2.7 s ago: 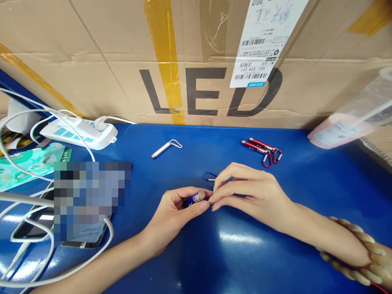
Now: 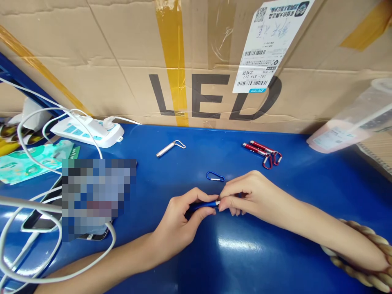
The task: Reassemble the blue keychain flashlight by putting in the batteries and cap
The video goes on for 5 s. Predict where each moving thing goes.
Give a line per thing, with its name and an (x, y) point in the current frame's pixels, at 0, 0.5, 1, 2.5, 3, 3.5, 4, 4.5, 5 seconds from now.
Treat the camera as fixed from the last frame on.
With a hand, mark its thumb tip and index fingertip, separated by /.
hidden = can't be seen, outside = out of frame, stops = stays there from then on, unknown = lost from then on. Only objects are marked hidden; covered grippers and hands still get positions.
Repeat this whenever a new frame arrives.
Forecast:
blue keychain flashlight: (206, 205) (205, 208) hidden (210, 204) (213, 212) (211, 207) (210, 200) (202, 192) (204, 198)
small metal key ring: (219, 203) (218, 205) hidden (221, 205) (221, 212) (218, 205) (214, 198) (210, 190) (215, 199)
left hand: (213, 206)/(219, 204) (211, 208)/(217, 214) (207, 205)/(216, 209) (213, 208)/(218, 201) (214, 218)/(217, 218) (210, 212)/(219, 204) (209, 203)/(221, 193) (205, 193)/(216, 191) (209, 198)/(215, 210)
right hand: (218, 203)/(219, 216) (221, 201)/(222, 219) (214, 203)/(224, 221) (222, 205)/(223, 219) (222, 211)/(226, 228) (216, 204)/(225, 221) (213, 194)/(221, 213) (217, 196)/(214, 186) (231, 191)/(219, 196)

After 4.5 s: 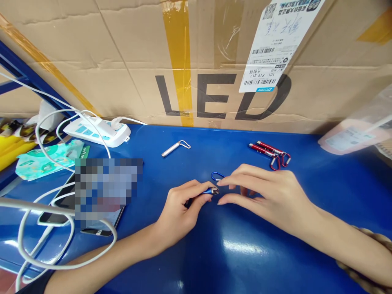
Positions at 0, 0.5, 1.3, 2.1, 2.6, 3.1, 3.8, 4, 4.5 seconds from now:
blue keychain flashlight: (207, 192) (209, 198) (219, 219) (212, 209) (212, 205) (218, 209) (216, 205) (212, 202) (212, 200)
small metal key ring: (216, 191) (220, 200) (233, 221) (223, 208) (222, 206) (223, 210) (221, 204) (221, 202) (221, 200)
left hand: (210, 194)/(222, 191) (214, 199)/(220, 211) (224, 221)/(229, 227) (216, 209)/(220, 210) (215, 206)/(221, 203) (214, 210)/(211, 218) (213, 205)/(212, 215) (213, 204)/(216, 204) (213, 203)/(225, 196)
right hand: (222, 197)/(219, 186) (237, 193)/(225, 197) (230, 216)/(237, 223) (219, 209)/(223, 210) (218, 207)/(223, 208) (224, 205)/(224, 219) (218, 203)/(226, 224) stops

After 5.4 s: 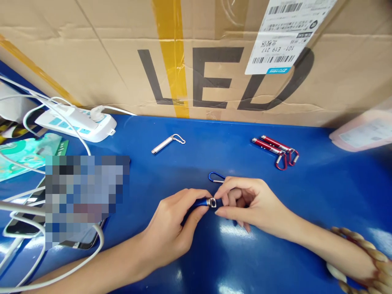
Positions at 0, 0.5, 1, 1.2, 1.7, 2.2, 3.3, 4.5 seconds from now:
blue keychain flashlight: (201, 202) (204, 204) (205, 211) (208, 211) (205, 209) (203, 206) stops
small metal key ring: (213, 203) (215, 204) (217, 210) (218, 211) (217, 209) (212, 205) stops
left hand: (204, 206)/(213, 202) (205, 208)/(215, 202) (211, 218)/(219, 208) (209, 217)/(217, 210) (209, 213)/(216, 208) (206, 209)/(214, 205) stops
right hand: (216, 216)/(214, 201) (214, 210)/(214, 202) (218, 225)/(223, 212) (214, 226)/(221, 212) (218, 212)/(220, 210) (240, 163)/(267, 192) (235, 164)/(257, 189) (236, 185)/(238, 170)

